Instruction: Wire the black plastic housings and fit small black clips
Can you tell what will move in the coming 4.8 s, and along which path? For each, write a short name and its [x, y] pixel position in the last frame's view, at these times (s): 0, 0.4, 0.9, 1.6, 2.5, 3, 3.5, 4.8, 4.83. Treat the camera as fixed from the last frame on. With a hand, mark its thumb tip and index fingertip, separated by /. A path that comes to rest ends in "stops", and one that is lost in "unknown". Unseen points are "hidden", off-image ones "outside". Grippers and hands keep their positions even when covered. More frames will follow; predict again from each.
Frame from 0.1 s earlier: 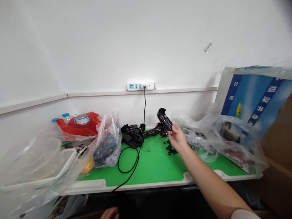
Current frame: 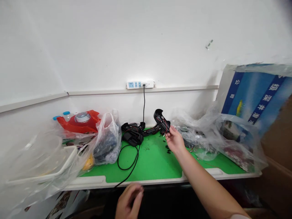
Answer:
black plastic housing with wires: [162, 122] [160, 128] [155, 127] [155, 132] [158, 137] stops
left hand: [141, 194]/[142, 189] [160, 127]/[158, 124] [156, 128]/[152, 124] [156, 128]/[155, 128] [162, 134]/[159, 131] [160, 133]/[157, 129] [160, 132]/[156, 127] [161, 133]/[155, 124] [161, 133]/[155, 124]
right hand: [170, 128]/[172, 126] [167, 137]/[168, 134] [160, 138]/[160, 142] [163, 142]/[167, 149] [165, 141]/[166, 141] [165, 133]/[165, 133] [166, 135]/[164, 131] [162, 135]/[162, 139] [162, 135]/[161, 139]

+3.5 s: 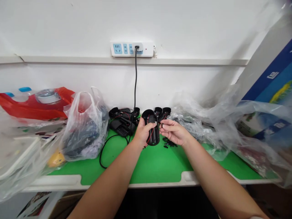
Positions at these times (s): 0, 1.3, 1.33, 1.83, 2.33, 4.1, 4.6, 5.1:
black plastic housing with wires: [166, 113] [166, 113] [166, 113] [166, 113] [166, 113] [164, 118] [164, 118] [167, 123]
right hand: [164, 128]/[161, 122] [158, 128]/[157, 133] [158, 128]/[156, 133] [158, 133]/[154, 134] [157, 131]/[153, 130] [161, 122]/[162, 121] [164, 124]/[165, 116] [169, 118]/[166, 116]

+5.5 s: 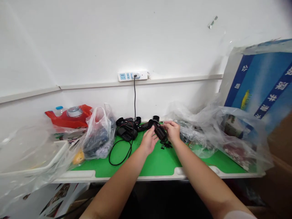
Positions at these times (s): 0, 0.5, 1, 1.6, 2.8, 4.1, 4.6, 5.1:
black plastic housing with wires: [158, 130] [148, 127] [143, 127] [147, 127] [150, 133] [149, 134] [149, 134] [153, 136]
left hand: [154, 127]/[156, 128] [151, 126]/[147, 123] [146, 124]/[143, 123] [148, 124]/[148, 123] [154, 130]/[151, 126] [153, 130]/[149, 124] [153, 131]/[150, 126] [157, 133]/[155, 128]
right hand: [165, 124]/[165, 122] [158, 127]/[159, 124] [155, 134]/[156, 129] [160, 133]/[162, 135] [158, 131]/[157, 129] [155, 131]/[157, 138] [155, 134]/[152, 136] [160, 125]/[156, 123]

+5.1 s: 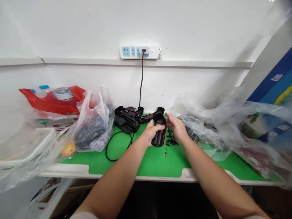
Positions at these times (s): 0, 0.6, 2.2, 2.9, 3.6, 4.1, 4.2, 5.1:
black plastic housing with wires: [159, 130] [163, 126] hidden hidden hidden hidden hidden hidden
black plastic housing with wires: [153, 116] [153, 116] [167, 112] [160, 125] [156, 127] [154, 130] stops
left hand: [164, 127]/[161, 122] [170, 130]/[169, 123] [125, 195]/[129, 187] [159, 123]/[159, 123] [158, 124]/[156, 121] [159, 125]/[156, 123] [158, 125]/[156, 123] [160, 127]/[156, 123]
right hand: [168, 118]/[163, 116] [165, 120]/[163, 114] [178, 108]/[172, 107] [177, 119]/[172, 120] [167, 127]/[170, 129] [169, 119]/[169, 121] [167, 123]/[167, 121] [163, 126]/[163, 126]

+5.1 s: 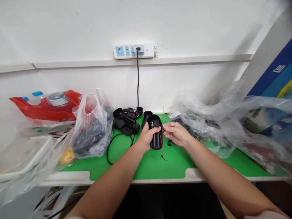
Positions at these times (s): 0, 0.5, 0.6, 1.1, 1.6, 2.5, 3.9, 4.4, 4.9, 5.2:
black plastic housing with wires: [156, 132] [156, 132] [156, 133] [156, 132] [156, 133] [154, 133] [176, 149] hidden hidden hidden
black plastic housing with wires: [146, 118] [146, 118] [146, 118] [146, 118] [146, 118] [146, 118] [146, 118] [145, 123] [160, 113] [162, 127]
left hand: [161, 128]/[156, 124] [161, 128]/[156, 123] [161, 128]/[156, 123] [161, 128]/[157, 124] [161, 129]/[157, 122] [159, 130]/[154, 123] [179, 167]/[176, 145] unknown
right hand: [163, 127]/[164, 127] [163, 128]/[165, 128] [163, 127]/[166, 128] [164, 127]/[167, 128] [164, 127]/[166, 129] [161, 135]/[156, 136] [172, 116]/[165, 114] [146, 113]/[148, 119] [172, 108]/[166, 105] [173, 117]/[165, 114]

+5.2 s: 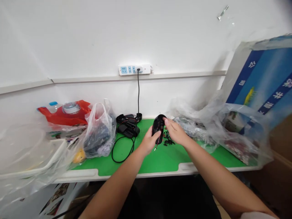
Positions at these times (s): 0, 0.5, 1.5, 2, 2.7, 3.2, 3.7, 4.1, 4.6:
small black clip: hidden hidden hidden [166, 124] [163, 129] [164, 129] [164, 130] [162, 130] hidden
left hand: [160, 132]/[158, 126] [157, 123]/[157, 123] [159, 126]/[154, 120] [159, 127]/[155, 124] [160, 128]/[156, 120] [162, 129]/[158, 123] stops
right hand: [167, 121]/[161, 118] [170, 122]/[169, 125] [165, 135]/[166, 136] [167, 125]/[167, 126] [164, 130]/[164, 131] [164, 129]/[164, 129] [165, 129]/[165, 129] [163, 130]/[164, 135] [163, 133]/[162, 138]

